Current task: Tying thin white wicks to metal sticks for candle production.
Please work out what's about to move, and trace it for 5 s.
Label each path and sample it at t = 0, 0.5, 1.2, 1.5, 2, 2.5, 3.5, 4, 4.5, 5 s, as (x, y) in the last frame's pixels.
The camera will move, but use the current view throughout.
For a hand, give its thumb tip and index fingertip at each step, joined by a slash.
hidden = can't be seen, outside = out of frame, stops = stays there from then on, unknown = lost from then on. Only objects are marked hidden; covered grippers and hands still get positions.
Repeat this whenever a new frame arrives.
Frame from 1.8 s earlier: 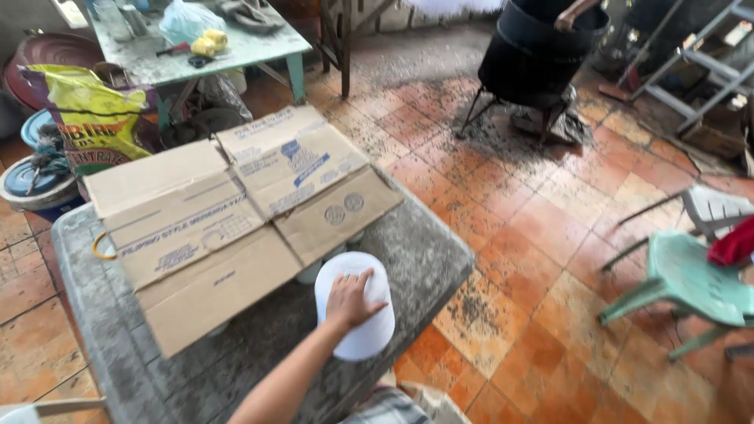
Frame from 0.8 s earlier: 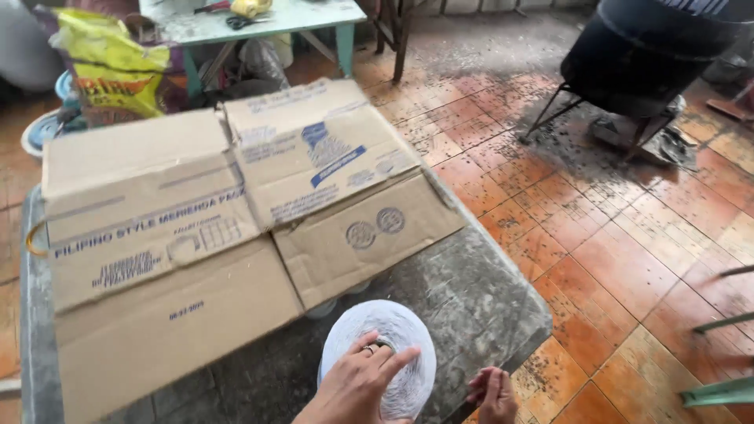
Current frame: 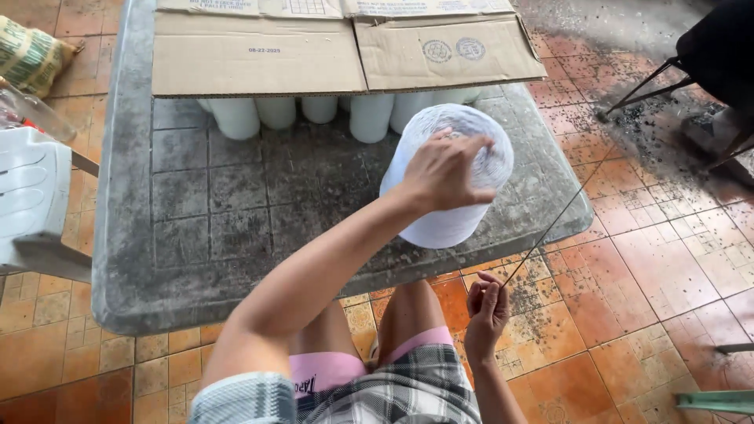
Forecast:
long thin metal stick: (558, 217) (599, 226) (588, 187) (571, 135) (461, 153) (460, 145) (650, 142) (748, 305) (618, 212) (456, 96)
strand of white wick thread: hidden hidden (432, 215) (383, 203) (376, 216) (377, 209) (423, 194) (340, 204) (260, 214) (217, 183)
left hand: (496, 193)/(490, 143) (472, 197)/(477, 185) (421, 218)/(417, 218) (387, 245)/(396, 212) (383, 298)/(395, 288) (390, 256)/(396, 242) (382, 208)/(390, 203) (474, 102)/(490, 92) (164, 185)/(164, 179) (429, 245)/(426, 187)
right hand: (492, 283)/(477, 278) (513, 287)/(501, 280) (497, 255)/(480, 248) (477, 225)/(458, 214) (426, 250)/(399, 245) (400, 265)/(398, 253) (557, 175)/(544, 184) (743, 300)/outside (708, 326)/(725, 317) (415, 225)/(427, 219)

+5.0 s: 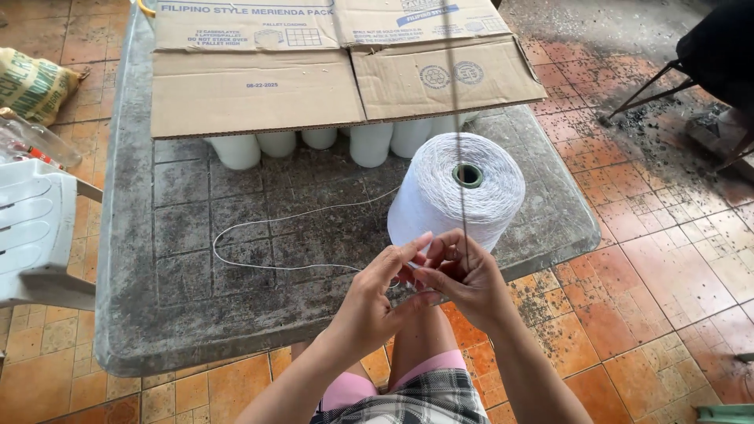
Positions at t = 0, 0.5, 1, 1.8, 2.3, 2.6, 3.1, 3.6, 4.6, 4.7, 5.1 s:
long thin metal stick: (457, 139) (622, 223) (594, 261) (566, 308) (563, 307) (566, 306) (569, 299) (548, 282) (544, 269) (548, 270) (545, 258)
strand of white wick thread: (216, 241) (217, 238) (222, 238) (225, 237) (225, 237) (224, 238) (219, 241) (217, 241) (226, 232) stops
left hand: (435, 296)/(429, 236) (409, 279)/(412, 277) (431, 280)/(432, 276) (426, 293)/(437, 284) (418, 289)/(417, 296) (424, 297)/(418, 308) (428, 307)/(423, 314) (416, 307)/(414, 315) (408, 291)/(408, 308) (402, 264)/(404, 281) (410, 258)/(405, 273)
right hand: (420, 271)/(431, 264) (532, 236)/(499, 246) (544, 261)/(548, 240) (454, 297)/(440, 284) (451, 292)/(433, 279) (456, 289)/(435, 277) (455, 284)/(432, 278) (437, 280)/(417, 283) (439, 295)/(423, 285) (438, 294)/(429, 286) (437, 287)/(428, 277)

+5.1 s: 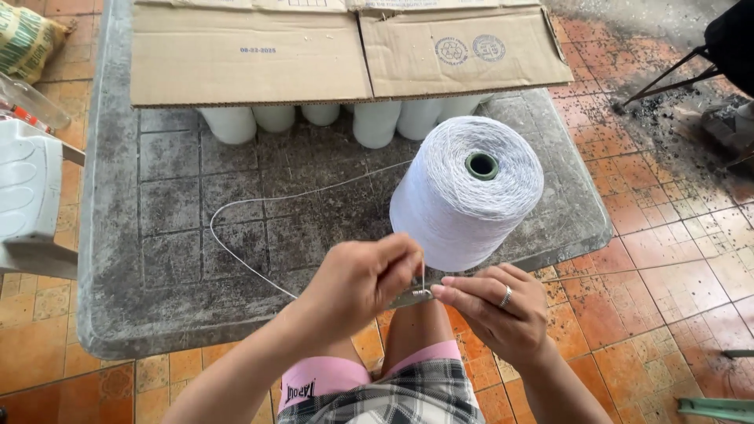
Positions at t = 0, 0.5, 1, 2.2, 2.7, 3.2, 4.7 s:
long thin metal stick: (571, 274) (572, 277) (556, 286) (557, 284) (549, 278) (542, 272) (547, 280)
strand of white wick thread: (212, 220) (206, 224) (219, 227) (223, 226) stops
left hand: (418, 263)/(411, 278) (415, 252)/(401, 267) (409, 276)/(411, 285) (412, 276)/(402, 285) (418, 300)/(406, 302) (419, 318)/(423, 308) (429, 335)/(432, 335)
right hand: (445, 296)/(437, 285) (446, 285)/(438, 283) (443, 290)/(435, 295) (436, 301)/(432, 306) (438, 294)/(439, 296) (432, 290)/(433, 295) (435, 297)/(429, 302)

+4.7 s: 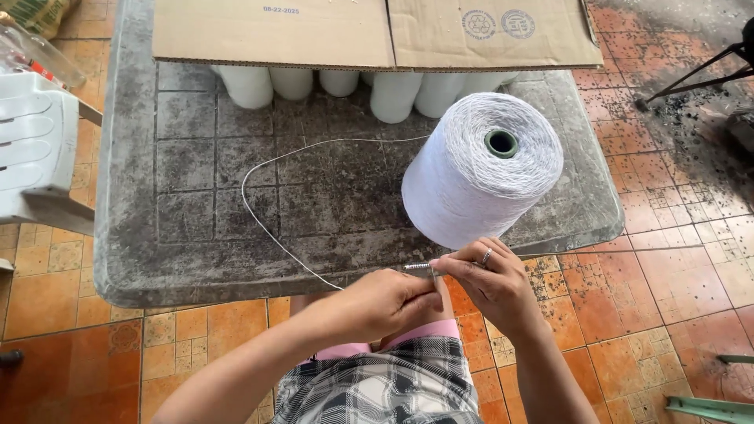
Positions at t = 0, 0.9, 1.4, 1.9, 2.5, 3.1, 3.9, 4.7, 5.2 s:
long thin metal stick: (560, 253) (564, 261) (521, 261) (405, 234) (345, 132) (348, 136) (382, 177) (394, 139) (371, 141)
strand of white wick thread: (244, 181) (254, 176) (257, 176) (257, 176) (257, 171) stops
left hand: (437, 301)/(439, 302) (424, 226)/(421, 251) (424, 298)/(427, 298) (414, 247)/(410, 246) (406, 244)/(412, 238) (403, 249)/(403, 244) (395, 243)/(394, 236) (411, 257)/(409, 250) (420, 258)/(420, 252)
right hand: (445, 264)/(439, 269) (442, 274)/(435, 265) (443, 290)/(431, 297) (425, 267)/(434, 253) (409, 254)/(408, 259) (398, 264)/(407, 260) (387, 252)/(383, 260) (390, 275)/(401, 269) (410, 265)/(408, 275)

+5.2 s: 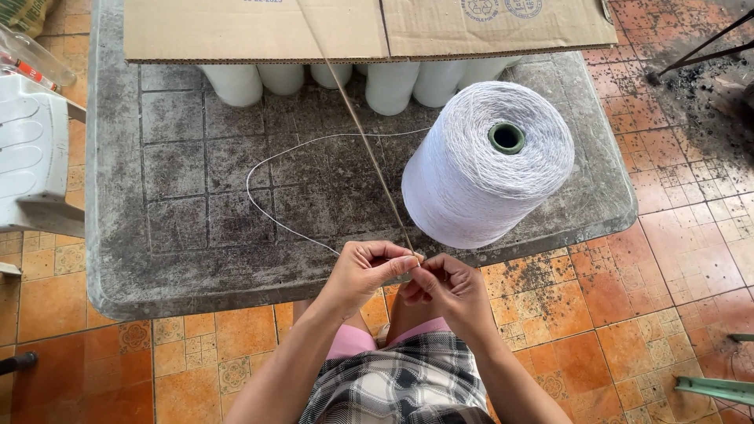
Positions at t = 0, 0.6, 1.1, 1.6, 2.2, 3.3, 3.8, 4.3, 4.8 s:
long thin metal stick: (364, 138) (381, 150) (369, 146) (405, 149) (412, 151) (399, 149) (384, 151) (399, 167) (411, 156)
strand of white wick thread: (249, 175) (250, 174) (251, 175) (254, 174) (263, 168) (269, 169) (269, 167) (275, 165) (279, 166)
left hand: (421, 262)/(421, 255) (413, 264)/(419, 259) (419, 267)/(423, 264) (423, 271)/(425, 270) (427, 274)/(433, 275) (425, 270)/(429, 267) (427, 275)/(439, 273) (426, 274)/(426, 278) (424, 271)/(426, 271)
right hand: (411, 269)/(409, 279) (428, 273)/(411, 292) (434, 280)/(421, 295) (432, 289)/(416, 299) (435, 294)/(418, 308) (435, 291)/(423, 297) (441, 294)/(430, 312) (433, 298)/(420, 316) (436, 296)/(424, 308)

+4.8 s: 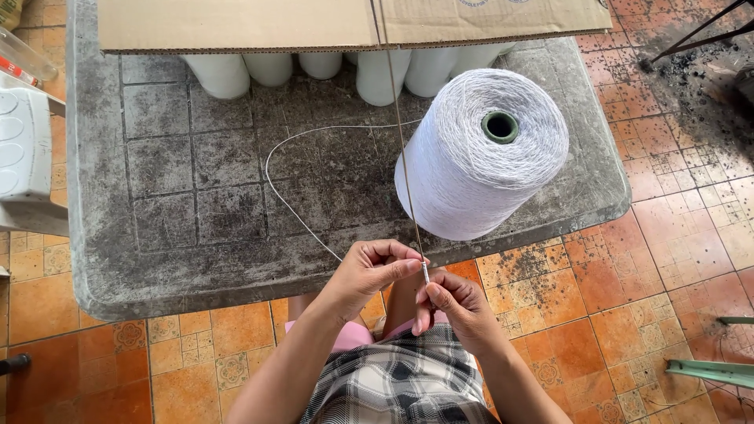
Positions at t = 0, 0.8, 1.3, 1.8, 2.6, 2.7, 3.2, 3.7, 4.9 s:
long thin metal stick: (403, 147) (390, 142) (417, 161) (409, 153) (412, 139) (415, 139) (395, 141) (404, 141) (360, 154)
strand of white wick thread: (267, 159) (271, 157) (272, 158) (275, 151) (277, 151) (278, 153) (280, 149) (280, 150) (295, 142)
left hand: (418, 264)/(421, 264) (420, 267)/(429, 266) (419, 263)/(421, 261) (424, 265)/(423, 264) (428, 269)/(429, 260) (428, 269)/(429, 260) (434, 260)/(430, 254) (426, 254)/(424, 249) (425, 259)/(405, 267)
right hand: (431, 289)/(420, 302) (435, 288)/(432, 305) (421, 282)/(414, 295) (423, 278)/(412, 282) (435, 268)/(438, 267) (435, 269)/(438, 268) (437, 273)/(438, 274) (427, 277)/(418, 283) (434, 288)/(430, 310)

